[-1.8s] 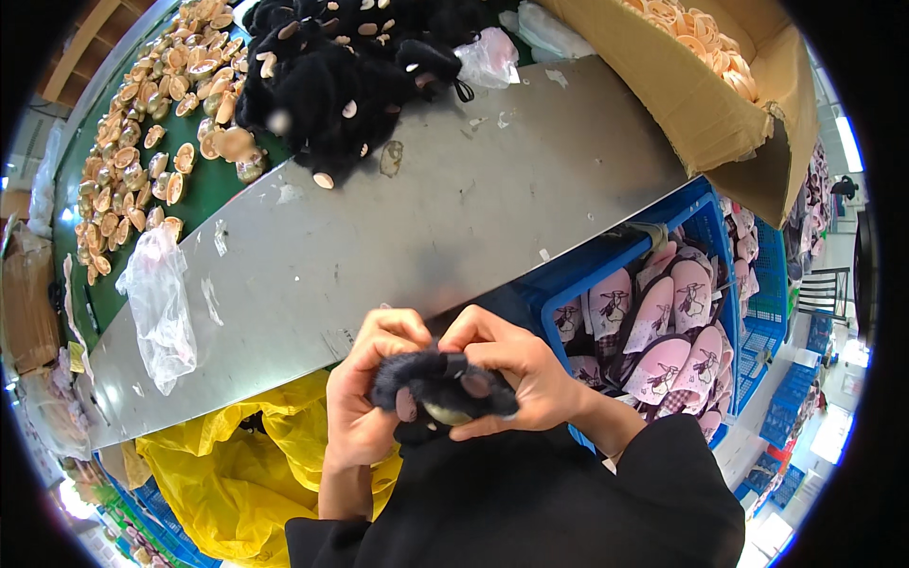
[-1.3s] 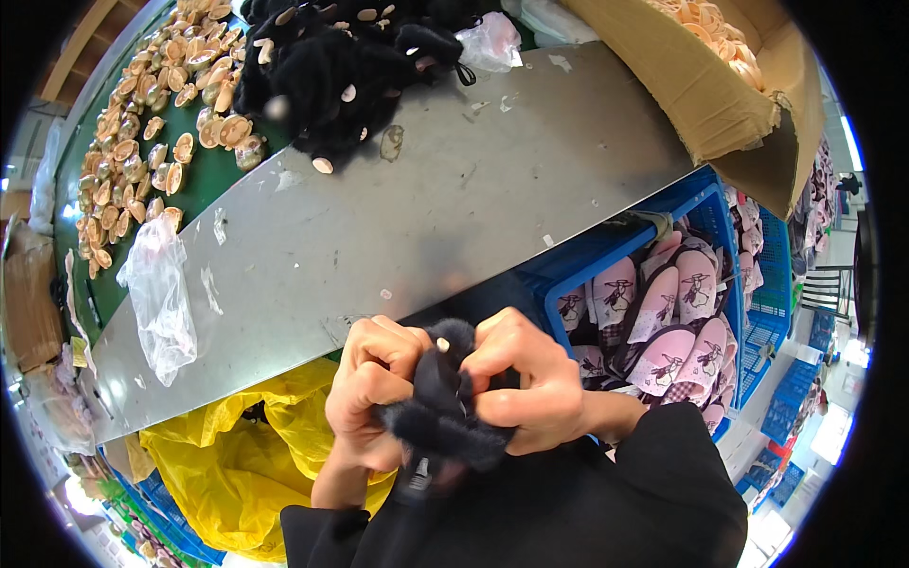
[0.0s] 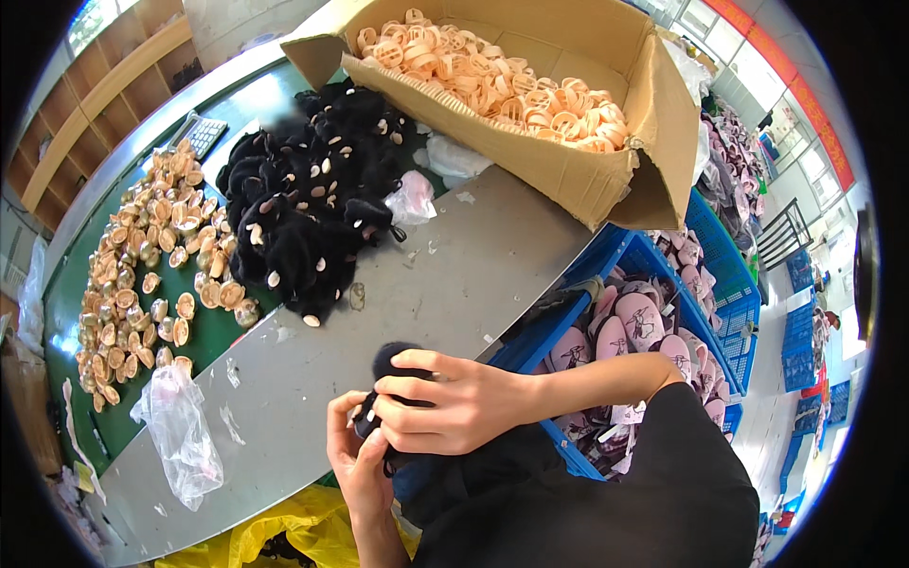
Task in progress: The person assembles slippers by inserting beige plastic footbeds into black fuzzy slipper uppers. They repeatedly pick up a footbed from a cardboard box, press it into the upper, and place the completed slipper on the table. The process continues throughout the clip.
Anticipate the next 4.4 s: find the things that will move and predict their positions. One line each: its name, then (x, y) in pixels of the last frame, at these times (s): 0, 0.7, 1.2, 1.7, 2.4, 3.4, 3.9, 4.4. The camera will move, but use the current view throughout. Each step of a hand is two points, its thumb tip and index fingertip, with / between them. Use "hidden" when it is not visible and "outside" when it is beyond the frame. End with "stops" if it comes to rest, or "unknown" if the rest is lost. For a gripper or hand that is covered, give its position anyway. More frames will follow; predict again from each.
black plush toy with loop: (389, 386) (332, 420) (335, 431) (343, 431) (324, 395) (351, 396) (378, 402) (388, 463)
beige slotted plastic insert: hidden hidden hidden hidden hidden (490, 76) (427, 372) hidden
left hand: (377, 436)/(355, 397) (338, 443)/(320, 425) (343, 452)/(309, 436) (353, 453)/(319, 441) (335, 420)/(307, 398) (349, 422)/(327, 394) (390, 419)/(373, 395) (418, 442)/(404, 423)
right hand: (397, 433)/(394, 421) (539, 115)/(522, 96) (535, 119)/(528, 110) (539, 114)/(536, 110) (381, 62)/(366, 36) (485, 77)/(479, 74) (393, 289)/(384, 315) (333, 433)/(363, 397)

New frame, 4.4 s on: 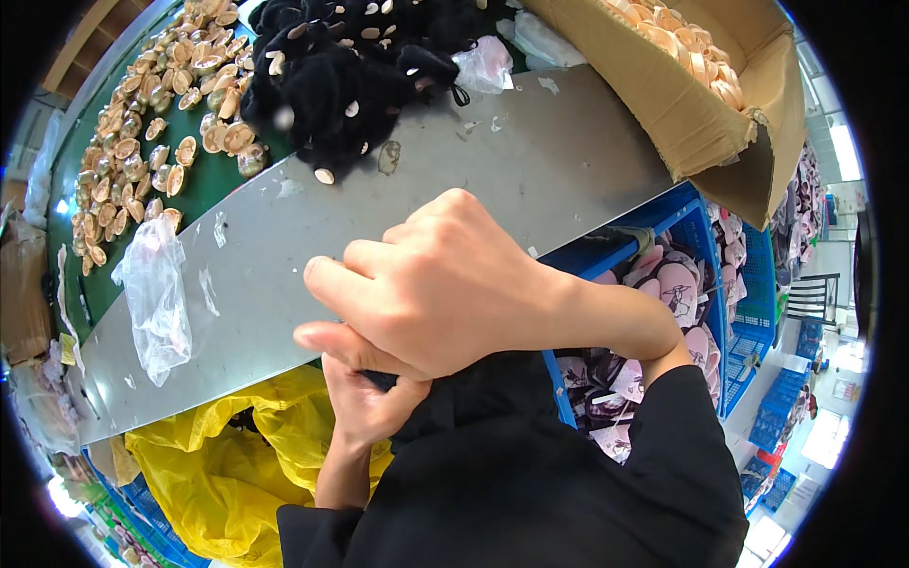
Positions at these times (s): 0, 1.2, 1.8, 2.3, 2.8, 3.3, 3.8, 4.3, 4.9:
black plush toy with loop: (381, 379) (368, 304) (384, 295) (256, 444) hidden hidden hidden hidden hidden
gold plastic toy face: hidden hidden hidden hidden hidden hidden (152, 146) (175, 155) (417, 272)
left hand: (425, 362)/(415, 334) (351, 317)/(354, 309) (398, 317)/(388, 322) (225, 435)/(232, 455) (113, 224)/(87, 217) (115, 165)/(109, 168) (165, 147)/(156, 127) (198, 154)/(183, 142) (381, 244)/(395, 240)
right hand: (319, 332)/(373, 289) (378, 333)/(413, 294) (394, 276)/(395, 257) (359, 288)/(366, 255) (492, 240)/(491, 242) (487, 260)/(492, 264) (484, 258)/(485, 257) (477, 240)/(476, 243) (393, 268)/(399, 215)

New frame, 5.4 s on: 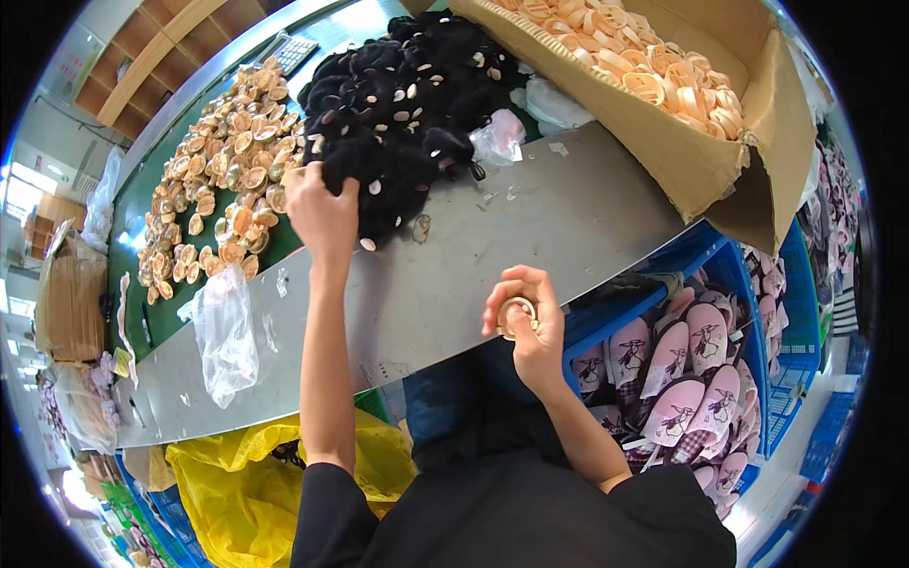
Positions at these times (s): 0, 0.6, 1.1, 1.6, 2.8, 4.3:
gold plastic toy face: (516, 317) (520, 328) (509, 355) (489, 352) (485, 345) (493, 339)
black plush toy with loop: (351, 160) (421, 327) (448, 354) (432, 355) (426, 367) (419, 362)
left hand: (348, 179)/(323, 170) (407, 320)/(398, 286) (448, 397)/(430, 329) (442, 378)/(424, 334) (406, 375)/(408, 340) (397, 378)/(372, 319)
right hand: (513, 304)/(508, 274) (471, 345)/(468, 320) (461, 360)/(474, 338) (450, 361)/(460, 354) (444, 354)/(459, 351) (456, 328)/(470, 353)

